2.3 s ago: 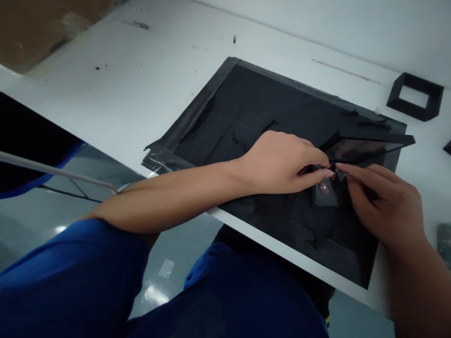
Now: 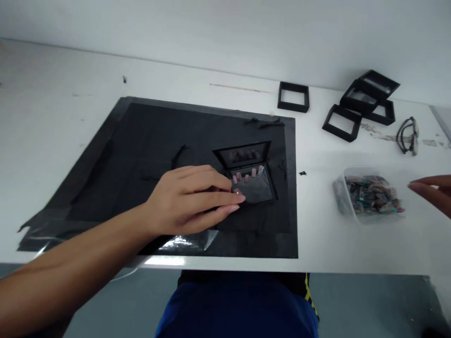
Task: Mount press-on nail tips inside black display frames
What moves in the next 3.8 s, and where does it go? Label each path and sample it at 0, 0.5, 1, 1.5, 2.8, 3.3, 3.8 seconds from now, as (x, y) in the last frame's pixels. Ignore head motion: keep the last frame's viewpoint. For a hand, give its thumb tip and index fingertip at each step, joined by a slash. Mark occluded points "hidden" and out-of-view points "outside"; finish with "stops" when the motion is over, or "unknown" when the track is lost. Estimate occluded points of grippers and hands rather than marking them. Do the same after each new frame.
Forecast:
narrow purple glitter nail tip: hidden hidden hidden hidden hidden (360, 210) (254, 198)
left hand: (233, 206)/(245, 202) (233, 204)/(257, 197) (231, 210)/(240, 203) (232, 209)/(242, 200) unknown

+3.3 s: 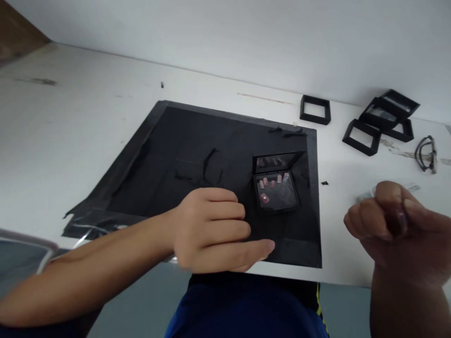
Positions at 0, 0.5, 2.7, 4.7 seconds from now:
narrow purple glitter nail tip: (402, 222) (279, 203) hidden hidden
left hand: (255, 250)/(261, 255) (268, 237)/(276, 232) (376, 239)/(386, 240) (434, 198)/(416, 197)
right hand: (401, 196)/(398, 225) (290, 208)/(287, 207) (431, 190)/(419, 188) (418, 192)/(402, 192)

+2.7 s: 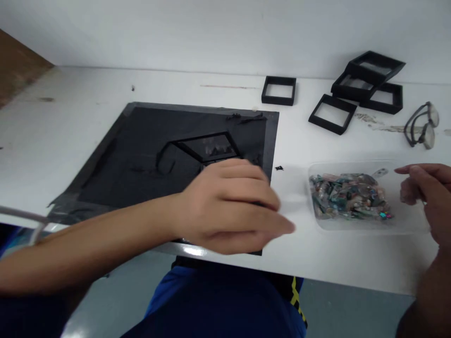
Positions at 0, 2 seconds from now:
left hand: (278, 228)/(291, 228) (368, 176)/(356, 178)
right hand: (410, 170)/(400, 169) (391, 174)/(380, 175)

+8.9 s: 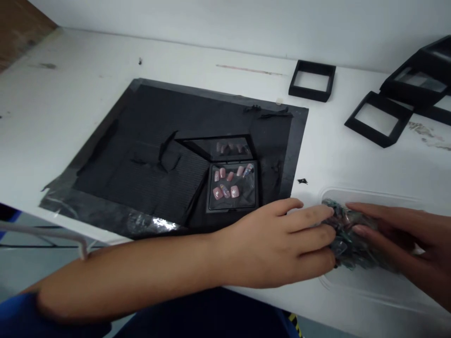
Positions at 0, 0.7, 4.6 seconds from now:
left hand: (322, 266)/(329, 256) (314, 254)/(326, 249) (325, 266)/(343, 257)
right hand: (363, 237)/(352, 212) (344, 235)/(334, 222) (350, 237)/(334, 208)

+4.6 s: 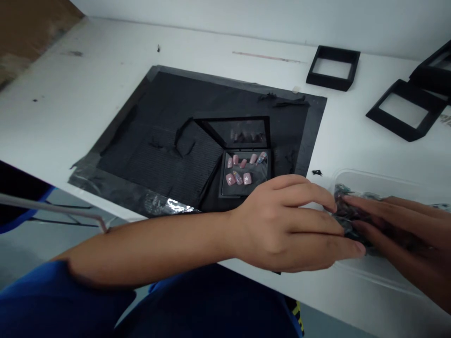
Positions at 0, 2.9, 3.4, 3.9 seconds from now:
left hand: (340, 255)/(361, 247) (342, 256)/(358, 247) (343, 252)/(353, 233) (347, 262)/(323, 228)

